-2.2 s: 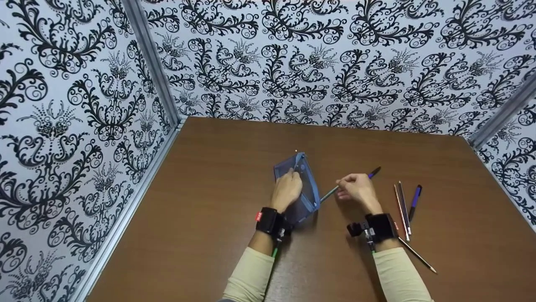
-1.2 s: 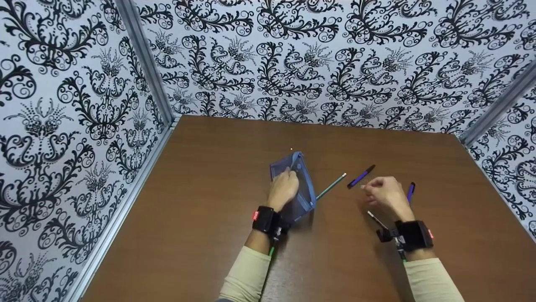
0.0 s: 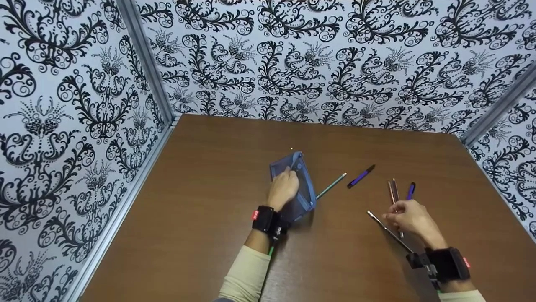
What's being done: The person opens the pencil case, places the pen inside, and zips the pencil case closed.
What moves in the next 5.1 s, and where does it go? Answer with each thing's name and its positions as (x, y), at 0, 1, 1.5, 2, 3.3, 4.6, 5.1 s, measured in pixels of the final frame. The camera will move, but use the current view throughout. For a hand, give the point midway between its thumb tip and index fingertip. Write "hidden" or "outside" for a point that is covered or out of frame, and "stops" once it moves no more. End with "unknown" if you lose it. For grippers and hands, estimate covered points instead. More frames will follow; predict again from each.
black pencil with white eraser: (397, 239) (397, 239) (397, 239) (402, 237) (401, 237) (403, 213) (401, 203)
right hand: (388, 220) (397, 235) (398, 239) (398, 242) (399, 244) (397, 214) (396, 205)

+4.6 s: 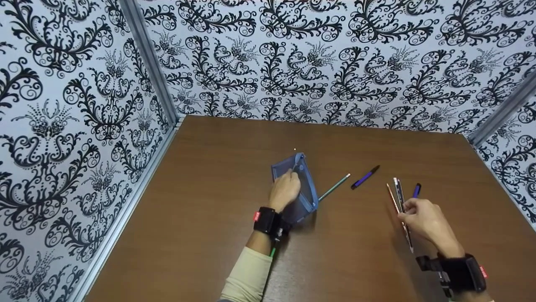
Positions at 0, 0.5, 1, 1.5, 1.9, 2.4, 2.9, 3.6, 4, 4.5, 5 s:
black pencil with white eraser: (404, 216) (401, 205) (394, 198) (386, 190) (378, 184) (369, 176) (360, 170) (348, 164) (339, 162) (331, 165) (324, 168)
right hand: (402, 216) (400, 206) (395, 200) (388, 191) (380, 184) (370, 178) (362, 172) (349, 165) (341, 165) (332, 168) (325, 171)

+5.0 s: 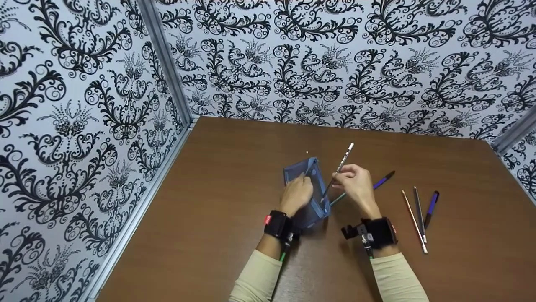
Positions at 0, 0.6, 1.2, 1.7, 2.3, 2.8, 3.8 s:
black pencil with white eraser: (337, 173) (327, 178) (320, 183) (317, 185) (314, 186) hidden hidden
right hand: (337, 175) (329, 182) (322, 187) (321, 189) stops

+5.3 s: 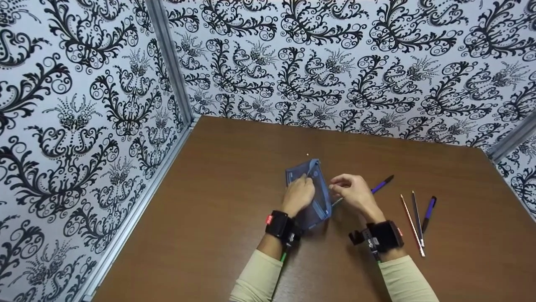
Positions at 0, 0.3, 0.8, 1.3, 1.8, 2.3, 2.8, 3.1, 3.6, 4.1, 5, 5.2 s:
green pencil: (338, 201) (338, 201) (338, 201) (344, 198) (342, 198) (344, 200) (344, 203) (345, 205) (344, 210) (347, 212) (357, 203) (356, 199)
right hand: (333, 188) (335, 187) (340, 189) (338, 200) (341, 203) (345, 206) (348, 209) (347, 209) (348, 209) (352, 210) (354, 202) (355, 197)

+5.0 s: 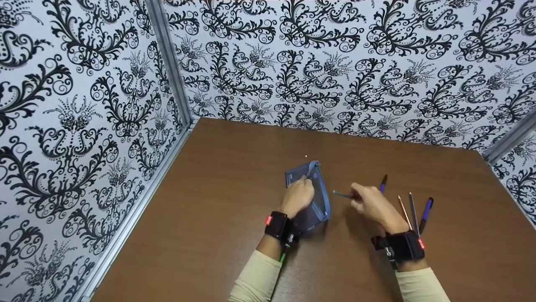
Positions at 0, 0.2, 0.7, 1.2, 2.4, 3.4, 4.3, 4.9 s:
green pencil: (354, 198) (353, 195) (352, 185) (350, 180) (352, 177) (342, 181) (335, 184) (332, 186)
right hand: (353, 203) (353, 198) (355, 188) (352, 183) (354, 179) (343, 184) (336, 189) (332, 191)

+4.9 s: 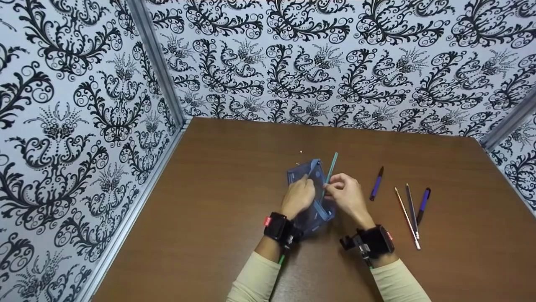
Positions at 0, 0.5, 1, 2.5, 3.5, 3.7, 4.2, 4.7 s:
green pencil: (327, 182) (325, 184) (322, 187) (318, 189) (317, 183) hidden hidden hidden

